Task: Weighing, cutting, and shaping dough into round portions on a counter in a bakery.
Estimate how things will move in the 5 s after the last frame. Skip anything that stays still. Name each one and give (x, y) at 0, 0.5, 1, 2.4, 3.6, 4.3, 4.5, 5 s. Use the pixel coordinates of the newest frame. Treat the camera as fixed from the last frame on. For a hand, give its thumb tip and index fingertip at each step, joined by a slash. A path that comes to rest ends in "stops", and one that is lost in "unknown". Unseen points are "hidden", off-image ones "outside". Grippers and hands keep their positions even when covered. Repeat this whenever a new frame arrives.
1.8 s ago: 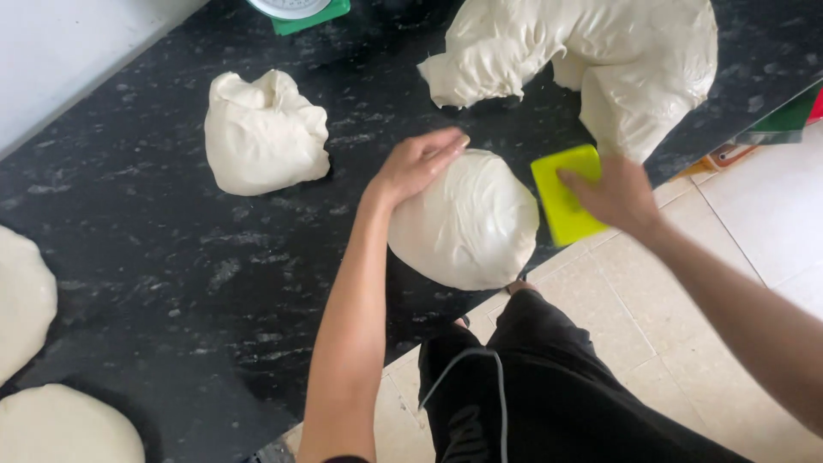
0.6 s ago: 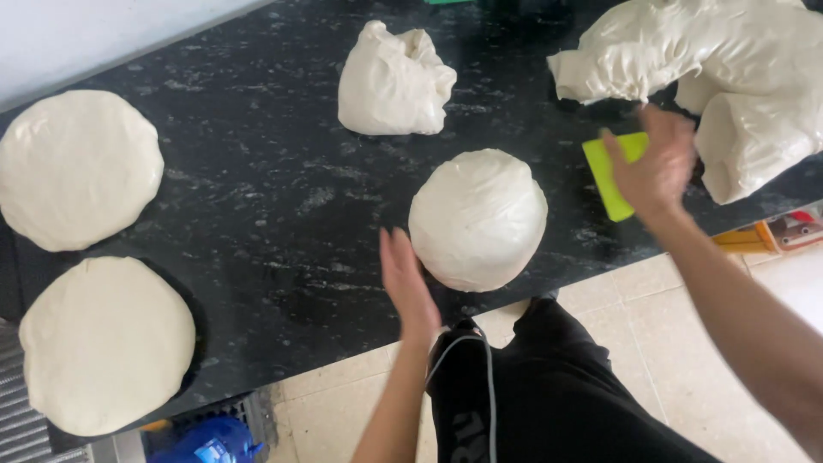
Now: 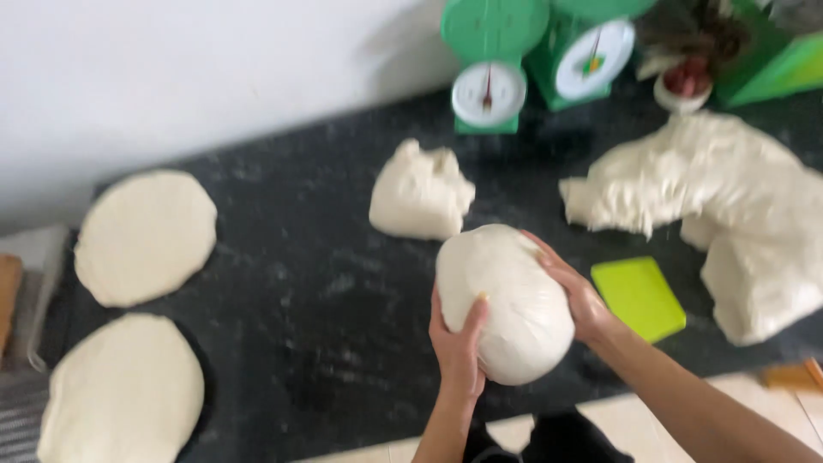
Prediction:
large round dough ball: (504, 304) outside outside (529, 0) stops
lime green dough scraper: (638, 301) (638, 301) (638, 301) (626, 192) (602, 277) (596, 265) stops
small dough piece: hidden hidden hidden (579, 173) (506, 37) (489, 103) (486, 118) (475, 164)
left hand: (481, 296)/(451, 270) outside outside (577, 198)/(566, 144) (536, 69)/(512, 18) unknown
right hand: (538, 256)/(517, 233) outside outside (622, 166)/(652, 149) (598, 243)/(606, 245) (590, 236)/(600, 237) (590, 237)/(600, 237) (583, 240)/(590, 222)

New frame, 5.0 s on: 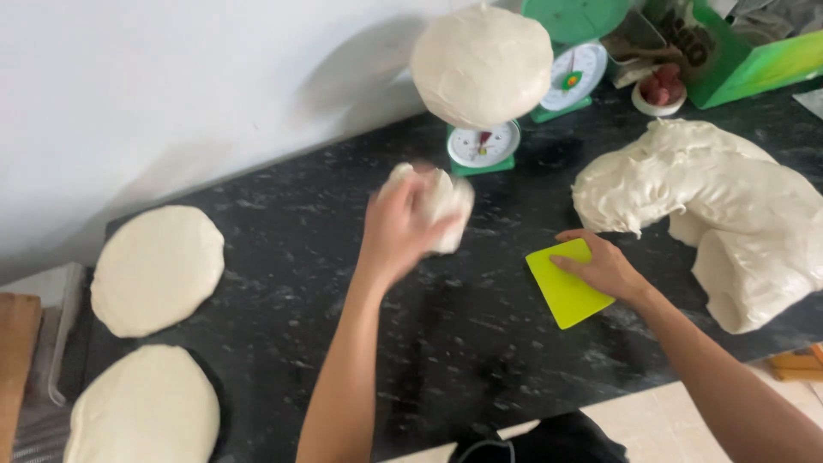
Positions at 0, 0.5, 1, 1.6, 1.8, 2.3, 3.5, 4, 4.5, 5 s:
large round dough ball: (481, 67) (481, 67) outside (390, 116) (347, 283) (332, 323) (305, 316) (244, 321) (275, 321) (271, 314)
lime green dough scraper: (571, 282) (553, 245) stops
small dough piece: (440, 199) (411, 312) (411, 312) (411, 312) hidden hidden hidden hidden hidden hidden
left hand: (461, 217)/(437, 184) (399, 113)/(398, 112) (427, 12)/(430, 20) (396, 146)/(363, 116) (363, 318)/(328, 284) (328, 292)/(319, 292) (303, 274)/(293, 259) (235, 287)/(268, 292) (276, 267)/(277, 268) (246, 265)/(257, 275)
right hand: (555, 259)/(561, 239) (550, 60)/(540, 60) (490, 16)/(504, 4) (483, 133)/(464, 106) (405, 275)/(413, 211) (393, 316)/(428, 268) (405, 283)/(432, 270) (309, 257)/(324, 267) (326, 339)/(366, 326) (291, 265)/(316, 272)

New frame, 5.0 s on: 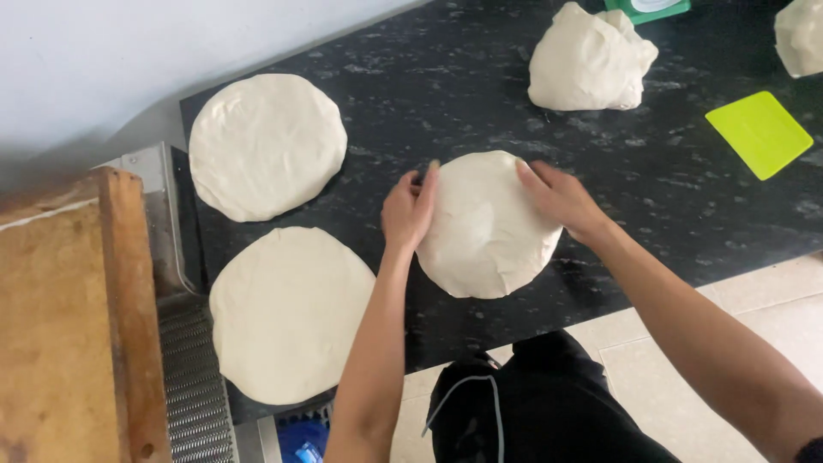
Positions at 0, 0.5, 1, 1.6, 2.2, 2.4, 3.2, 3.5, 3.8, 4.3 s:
large round dough ball: (489, 224) (479, 238) (447, 166) (402, 85) (406, 92) (397, 87) (402, 105) (402, 84) (402, 90) (410, 95)
left hand: (442, 169)/(428, 186) (416, 225)/(395, 221) (393, 142)/(412, 145) (374, 36)/(357, 28) (391, 26)/(383, 19) (413, 43)/(420, 20) (438, 77)/(418, 41) (409, 105)/(378, 83) (394, 113)/(366, 99) (385, 125)/(354, 120)
right hand: (519, 165)/(516, 179) (525, 184)/(548, 161) (471, 116)/(468, 121) (386, 52)/(390, 20) (376, 99)/(346, 49) (391, 101)/(362, 43) (429, 123)/(401, 70) (407, 108)/(399, 69) (395, 97)/(397, 67) (338, 102)/(329, 75)

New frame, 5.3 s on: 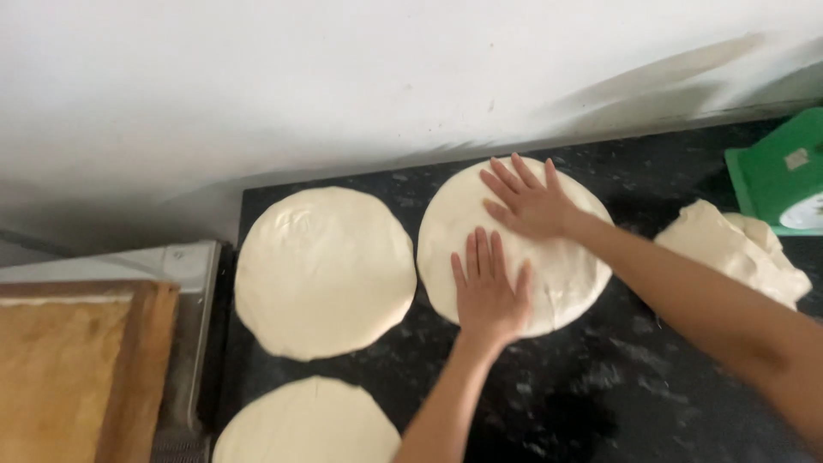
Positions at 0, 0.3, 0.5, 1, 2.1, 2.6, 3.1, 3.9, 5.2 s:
large round dough ball: (514, 247) (535, 249) (534, 264) (501, 233) (525, 260) (516, 242) (526, 244) (510, 268) (510, 268)
left hand: (526, 261)/(488, 229) (494, 199)/(460, 171) (487, 200)/(449, 171) (496, 177)/(461, 150) (516, 295)/(488, 254) (475, 279)/(446, 244) (460, 203)/(429, 180) (502, 268)/(509, 239) outside
right hand: (487, 204)/(483, 168) (471, 224)/(456, 178) (469, 212)/(455, 175) (486, 195)/(471, 154) (512, 277)/(517, 230) (493, 267)/(488, 226) (461, 216)/(448, 174) (669, 269)/(659, 215) outside

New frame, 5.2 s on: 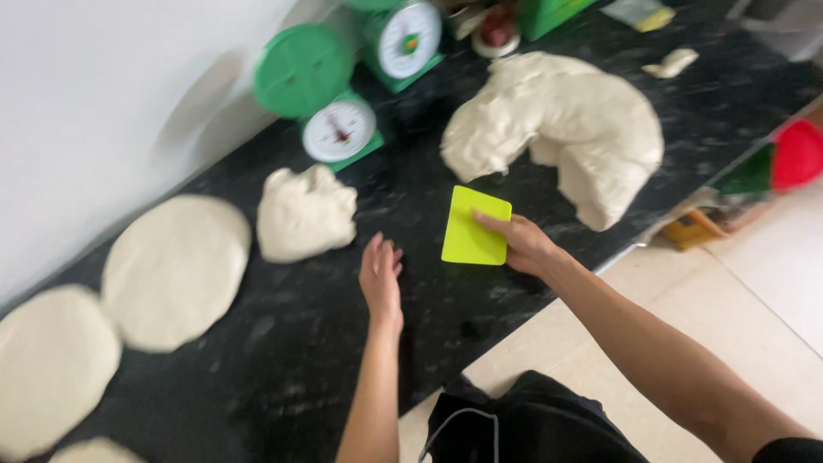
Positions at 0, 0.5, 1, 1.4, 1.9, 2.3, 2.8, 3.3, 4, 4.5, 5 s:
lime green dough scraper: (477, 226) (618, 38) (533, 102) (531, 105) (564, 47) (563, 72) (582, 75) (690, 141) (622, 183) (651, 104) (557, 160)
smooth rounded dough portion: hidden hidden hidden hidden (663, 81) (650, 95) (664, 134) (613, 173) (522, 206) (487, 236) (479, 277)
left hand: (389, 246)/(380, 234) (583, 139)/(564, 139) (576, 99)/(542, 116) (583, 80)/(550, 102) (631, 72)/(603, 75) (654, 61)/(603, 74) (673, 142)/(628, 156) (609, 102)/(581, 125) (478, 181)/(466, 178) (442, 228)/(416, 213) (444, 253)/(427, 242)
right hand: (485, 208)/(474, 215) (626, 34)/(627, 14) (554, 82)/(546, 76) (549, 94)/(537, 96) (586, 38)/(573, 37) (580, 61)/(566, 63) (586, 62)/(580, 67) (673, 130)/(677, 128) (607, 169)/(625, 168) (635, 91)/(656, 90) (550, 155)/(555, 157)

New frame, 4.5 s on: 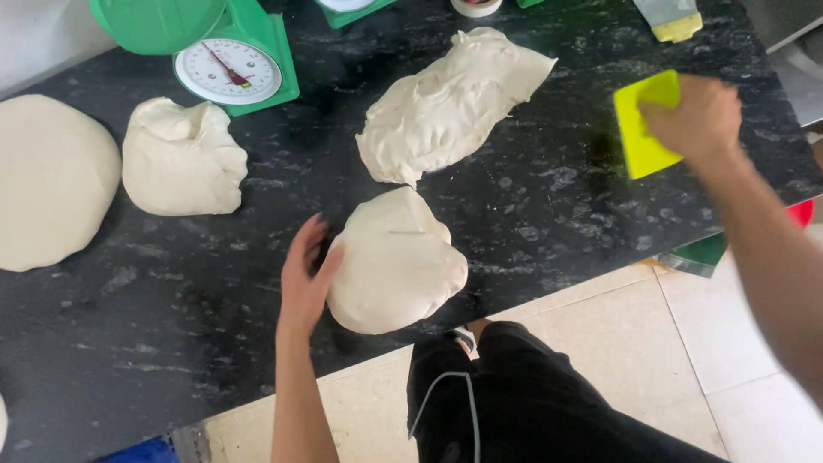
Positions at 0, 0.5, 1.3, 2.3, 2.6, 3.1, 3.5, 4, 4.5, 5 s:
lime green dough scraper: (649, 123) (507, 183) (382, 257) (480, 243) stops
smooth rounded dough portion: (393, 261) (377, 301) (350, 337) (335, 301) (287, 302) (290, 278) (269, 287) (269, 277) (278, 286) (266, 276)
left hand: (339, 247)/(317, 216) (341, 271)/(329, 247) (355, 340)/(350, 293) (291, 291)/(282, 272) (231, 280)/(255, 256) (273, 206)/(289, 223) (188, 294)/(200, 271) (221, 278)/(230, 257) (221, 228)/(253, 221) (210, 284)/(218, 247)
right hand: (635, 105)/(661, 108) (498, 174)/(507, 173) (390, 262)/(403, 251) (302, 249)/(336, 235) (285, 239)/(307, 260) (259, 211)/(298, 221) (285, 234)/(315, 187) (297, 231)/(308, 229) (269, 215)/(302, 220) (288, 255)/(311, 209)

